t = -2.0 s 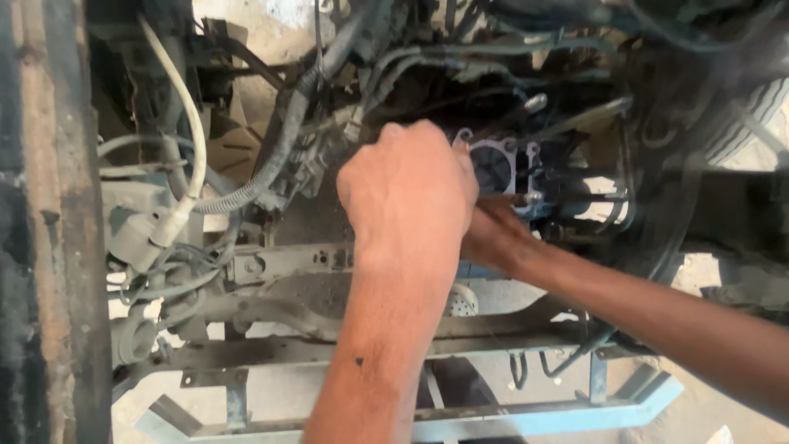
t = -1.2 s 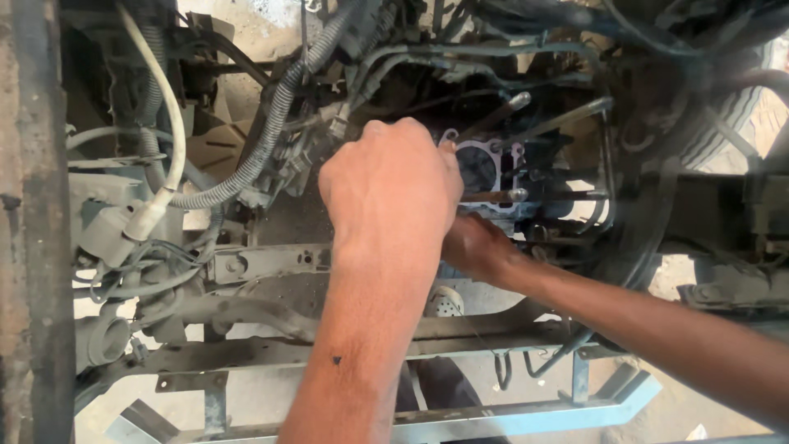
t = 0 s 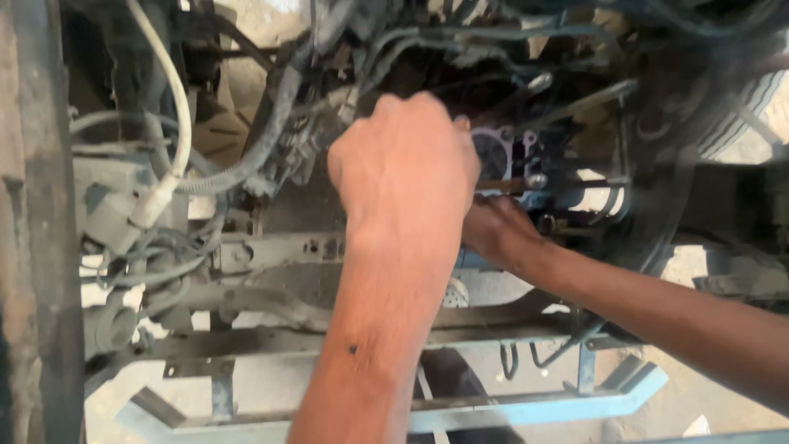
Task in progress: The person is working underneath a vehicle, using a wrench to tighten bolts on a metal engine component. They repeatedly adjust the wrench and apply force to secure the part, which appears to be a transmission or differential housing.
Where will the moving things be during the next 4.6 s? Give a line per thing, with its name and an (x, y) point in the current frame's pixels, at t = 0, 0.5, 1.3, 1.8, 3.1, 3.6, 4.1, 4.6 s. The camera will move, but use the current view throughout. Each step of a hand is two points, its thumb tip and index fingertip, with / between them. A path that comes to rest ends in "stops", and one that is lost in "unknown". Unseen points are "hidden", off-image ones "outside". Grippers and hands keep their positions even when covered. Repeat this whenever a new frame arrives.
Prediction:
left hand: (459, 121)/(428, 142) (469, 113)/(429, 128) (463, 122)/(420, 130) (464, 124)/(420, 140) (465, 123)/(418, 127) (461, 126)/(416, 137) (468, 126)/(426, 134) (470, 132)/(426, 149)
right hand: (479, 212)/(464, 199) (493, 203)/(490, 199) (475, 228)/(479, 218) (466, 224)/(449, 205) (472, 207)/(453, 201) (477, 209)/(455, 196) (471, 211)/(460, 211) (455, 223)/(447, 224)

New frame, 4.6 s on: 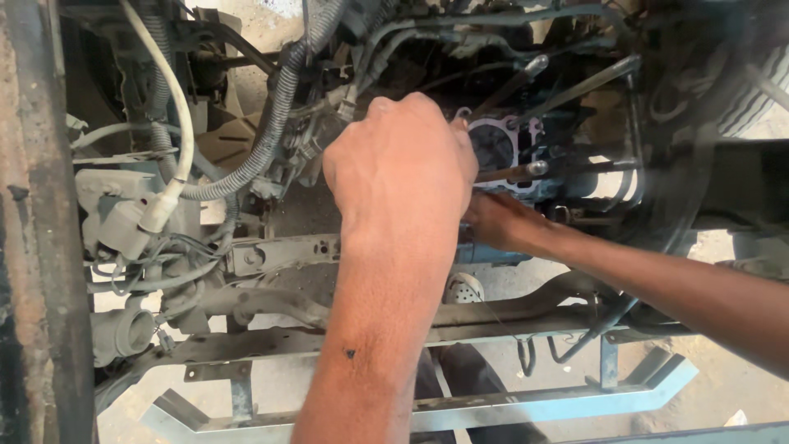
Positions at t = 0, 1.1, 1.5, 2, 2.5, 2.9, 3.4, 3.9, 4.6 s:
dirty gray rag: hidden (433, 157) (427, 148) (443, 228) (432, 414) (436, 384) (454, 369) (458, 365) (466, 357)
left hand: (460, 122)/(419, 141) (425, 131)/(385, 144) (369, 113)/(339, 105) (474, 92)/(452, 140) (409, 109)/(404, 106) (420, 161)/(412, 139) (419, 151)/(414, 139) (417, 147)/(417, 141) (408, 135)/(414, 123)
right hand: (459, 216)/(451, 217) (431, 202)/(438, 228) (410, 190)/(405, 223) (446, 143)/(420, 129) (421, 379)/(407, 352) (416, 327)/(412, 303) (423, 312)/(428, 303) (421, 302)/(423, 291) (435, 300)/(432, 283)

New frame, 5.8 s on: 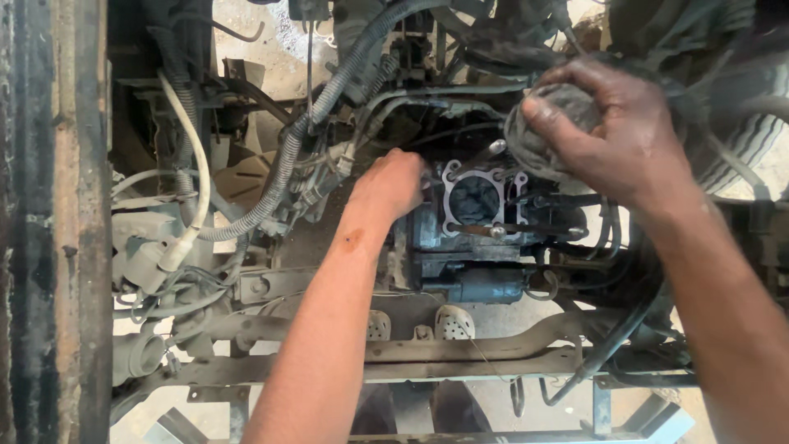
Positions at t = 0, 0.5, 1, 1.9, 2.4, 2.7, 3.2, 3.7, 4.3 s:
small flat metal tool: hidden hidden hidden hidden (420, 193) hidden hidden hidden (436, 174)
left hand: (410, 185)/(416, 177) (417, 187)/(422, 179) (419, 199)/(420, 184) (416, 186)/(420, 179) (405, 195)/(411, 186) (402, 188)/(414, 175) (410, 191)/(407, 183) (428, 191)/(421, 195) (404, 182)/(427, 172)
right hand: (530, 113)/(539, 93) (527, 112)/(539, 98) (521, 119)/(540, 98) (527, 114)/(542, 97) (533, 111)/(545, 97) (530, 110)/(545, 95) (530, 114)/(545, 99) (524, 123)/(539, 108) (520, 130)/(537, 110)

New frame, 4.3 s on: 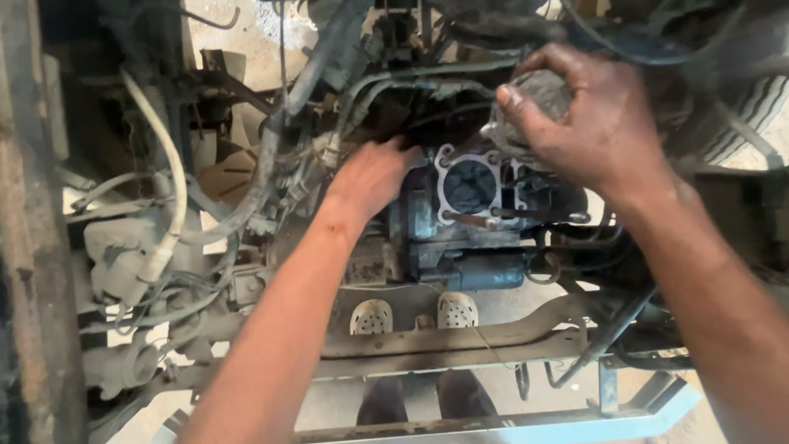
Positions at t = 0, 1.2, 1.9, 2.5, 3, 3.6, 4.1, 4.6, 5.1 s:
dirty gray rag: (533, 111) (542, 111) (513, 118) (500, 125) (496, 135) (493, 135) (492, 135) (489, 133) (493, 139)
left hand: (389, 171)/(413, 158) (398, 170)/(411, 166) (406, 209)/(386, 195) (426, 208)/(425, 219) (432, 221)/(428, 220) (439, 204)/(428, 212) (437, 201)/(432, 210) (418, 215)/(407, 216) (413, 210)/(402, 213)
right hand: (502, 105)/(520, 82) (510, 104)/(533, 86) (483, 111)/(512, 85) (469, 123)/(500, 98) (470, 128)/(499, 109) (469, 128)/(493, 112) (469, 129)/(497, 113) (469, 127)/(498, 112) (475, 132)/(498, 117)

